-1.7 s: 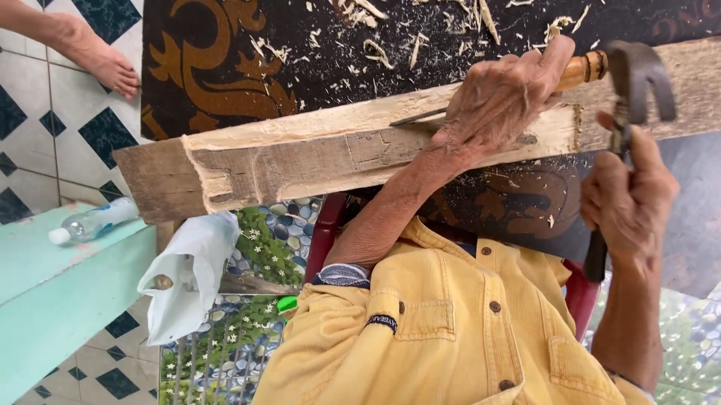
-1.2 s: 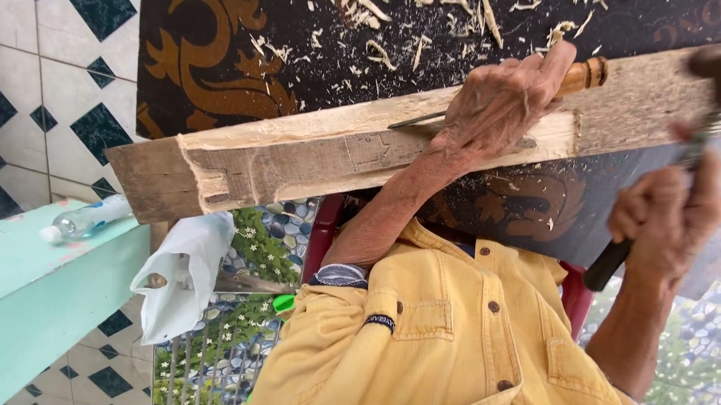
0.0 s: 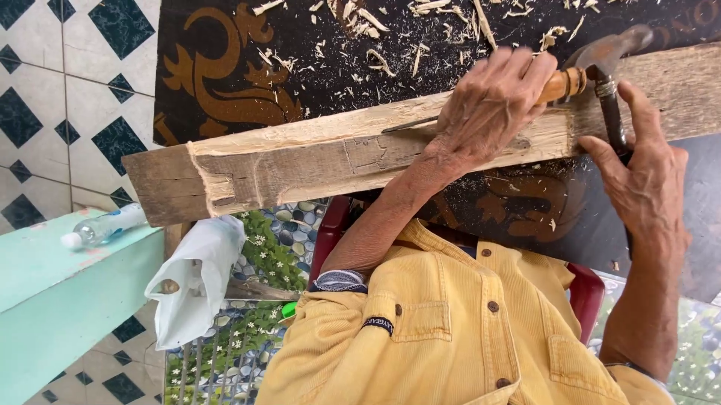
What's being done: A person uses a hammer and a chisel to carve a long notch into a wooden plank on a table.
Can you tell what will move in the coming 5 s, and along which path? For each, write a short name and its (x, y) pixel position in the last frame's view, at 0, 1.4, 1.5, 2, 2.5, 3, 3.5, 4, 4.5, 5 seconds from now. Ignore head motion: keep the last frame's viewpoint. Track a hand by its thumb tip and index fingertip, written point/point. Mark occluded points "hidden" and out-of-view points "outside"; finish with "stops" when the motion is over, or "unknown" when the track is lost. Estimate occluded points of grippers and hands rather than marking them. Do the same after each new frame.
wooden-handled chisel: (487, 106) (562, 101) (568, 102) (558, 97) (556, 106) (551, 87) (536, 100) (532, 92) (532, 95) (520, 96)
claw hammer with black grip: (616, 129) (654, 140) (654, 142) (653, 142) (653, 149) (648, 136) outside (671, 141) (708, 152) (635, 162)
left hand: (545, 84)/(537, 72) (642, 72)/(623, 68) (637, 66)/(630, 70) (632, 61)/(617, 66) (624, 70)/(626, 58) (614, 69)/(606, 47) (609, 89)/(586, 70) (604, 83)/(589, 57) (602, 76)/(586, 64) (596, 81)/(580, 62)
right hand: (581, 139)/(624, 85) (597, 155)/(661, 100) (597, 155)/(666, 105) (597, 156)/(676, 97) (602, 161)/(642, 164) (594, 153)/(657, 95) outside (657, 155)/(657, 114) (686, 159)/(686, 126) (633, 163)/(630, 133)

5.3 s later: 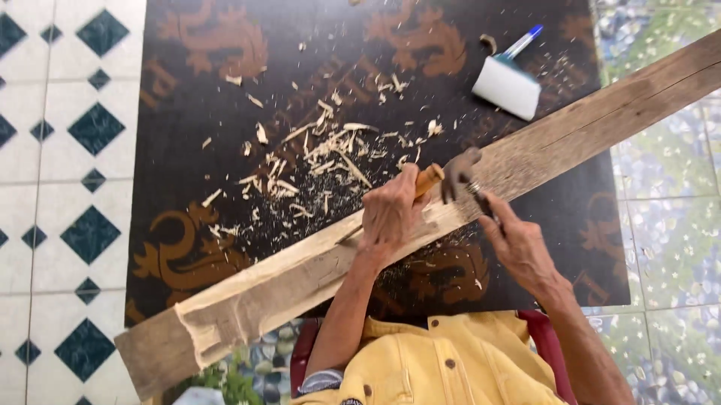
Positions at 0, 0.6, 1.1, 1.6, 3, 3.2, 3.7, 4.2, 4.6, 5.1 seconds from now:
wooden-handled chisel: (391, 207) (386, 208) (385, 208) (386, 210) (396, 205) (396, 205) (400, 209) (405, 228) (392, 200) (392, 201)
claw hammer with black grip: (481, 200) (476, 214) (473, 212) (473, 213) (468, 215) stops
left hand: (429, 186)/(418, 183) (428, 185)/(412, 177) (430, 185)/(411, 184) (431, 187)/(413, 185) (433, 191)/(421, 181) (432, 188)/(420, 179) (434, 192)/(423, 182) (436, 205)/(432, 210) (425, 185)/(410, 177) (420, 181)/(408, 173)
right hand: (484, 225)/(482, 198) (475, 226)/(477, 191) (473, 227)/(476, 193) (471, 227)/(475, 193) stops

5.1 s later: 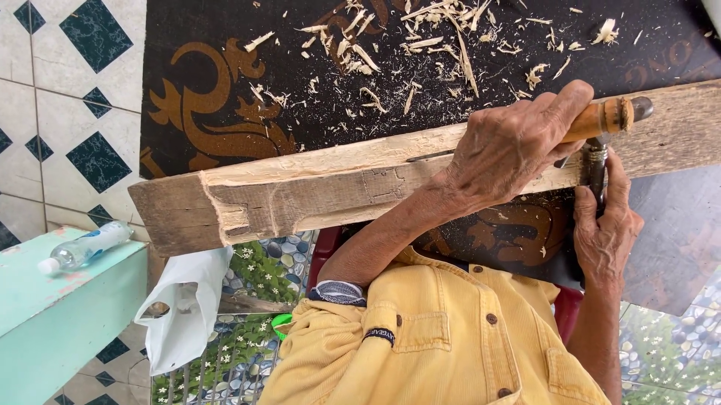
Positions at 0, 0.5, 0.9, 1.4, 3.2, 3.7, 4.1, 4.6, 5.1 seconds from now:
wooden-handled chisel: (522, 136) (514, 137) (510, 137) (509, 143) (508, 143) (518, 145) (508, 142) (514, 134) (504, 138)
claw hammer with black grip: (596, 183) (596, 180) (597, 179) (595, 180) (604, 207) (604, 207) (604, 207) (600, 183) (620, 198)
left hand: (582, 121)/(577, 105) (581, 130)/(566, 112) (576, 134)/(560, 122) (573, 136)/(562, 123) (568, 144)/(561, 127) (580, 141)/(570, 131) (574, 131)/(557, 124) (578, 128)/(570, 107) (572, 128)/(562, 109)

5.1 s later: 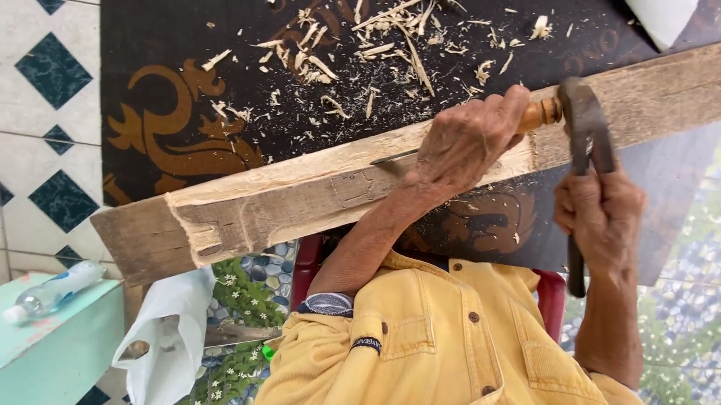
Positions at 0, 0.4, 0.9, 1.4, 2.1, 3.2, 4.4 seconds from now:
wooden-handled chisel: (467, 135) (468, 133) (465, 138) (463, 129) (449, 135) (445, 134) (438, 130)
claw hammer with black grip: (580, 180) (574, 187) (613, 185) (621, 205) (601, 176) (561, 185) (594, 169)
left hand: (527, 119)/(515, 103) (528, 115)/(510, 109) (525, 113)/(506, 106) (510, 101)/(501, 108) (511, 113)/(491, 104) (496, 106)/(484, 106) (508, 120)/(482, 100)
right hand: (603, 183)/(599, 206) (599, 184)/(581, 179) (605, 170)/(591, 166) (632, 160)/(617, 144) (597, 162)/(582, 138) (553, 160)/(535, 168) (577, 199)/(602, 160)

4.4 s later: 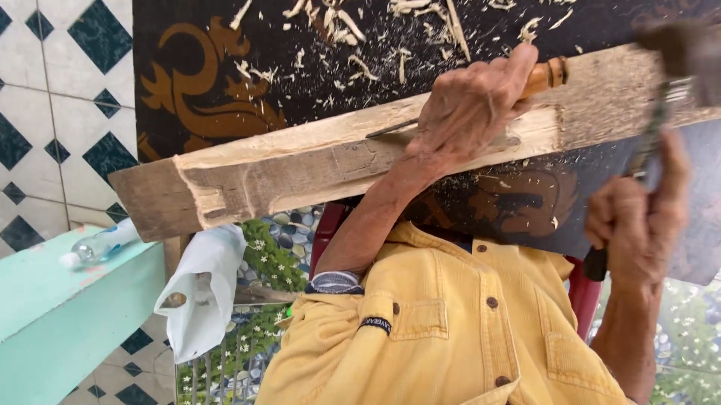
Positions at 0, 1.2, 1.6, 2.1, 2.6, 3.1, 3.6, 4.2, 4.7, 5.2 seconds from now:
wooden-handled chisel: (467, 104) (453, 112) (457, 115) (452, 118) (471, 145) (470, 133) (469, 118) (446, 117) (434, 122) (432, 120)
claw hammer with black grip: (644, 152) (658, 198) (680, 234) (642, 194) (579, 159) (563, 158) (565, 150) (560, 161) (604, 135) (597, 138)
left hand: (547, 93)/(519, 70) (522, 97)/(503, 80) (517, 95)/(503, 82) (516, 102)/(497, 88) (530, 121)/(532, 116) (522, 101)/(523, 103) (533, 102)/(518, 89) (503, 106)/(496, 97) (493, 107)/(485, 97) (492, 100)/(484, 98)
right hand: (619, 185)/(655, 141) (656, 193)/(627, 226) (695, 205)/(662, 235) (624, 194)/(601, 227) (569, 174)/(596, 137) (552, 171)/(572, 141) (558, 169)/(580, 131) (551, 184)/(571, 139) (582, 164)/(617, 115) (582, 164)/(613, 118)

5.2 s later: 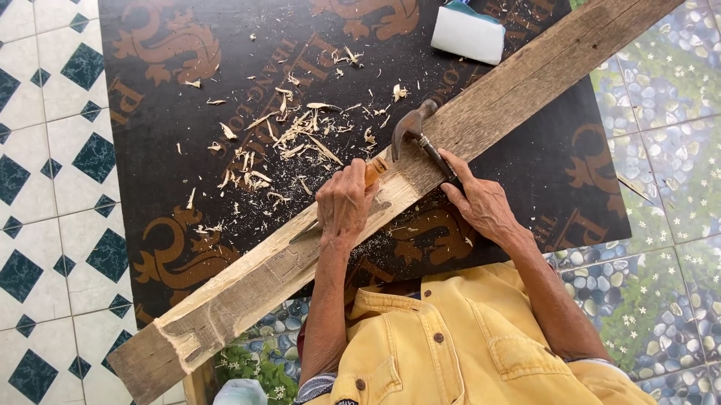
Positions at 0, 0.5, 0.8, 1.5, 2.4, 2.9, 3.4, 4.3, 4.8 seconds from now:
wooden-handled chisel: (339, 202) (339, 202) (338, 203) (338, 202) (349, 190) (350, 191) (344, 197) (350, 196) (350, 191)
claw hammer with black grip: (443, 166) (441, 167) (443, 169) (443, 170) (447, 176) (442, 171) (445, 170) (449, 172) (477, 149)
left hand: (372, 174)/(364, 175) (372, 176)/(363, 178) (372, 176)/(363, 177) (372, 176)/(362, 177) (376, 164)/(368, 169) (381, 163)/(369, 163) (376, 175)/(357, 169) (369, 165)/(360, 161) (382, 163)/(363, 161)
right hand: (446, 186)/(443, 151) (445, 189)/(443, 156) (445, 189)/(443, 155) (445, 189)/(444, 155) (443, 189)/(440, 154) (445, 183)/(433, 152) (445, 183)/(441, 154) (448, 185)/(446, 156) (475, 167)/(473, 150)

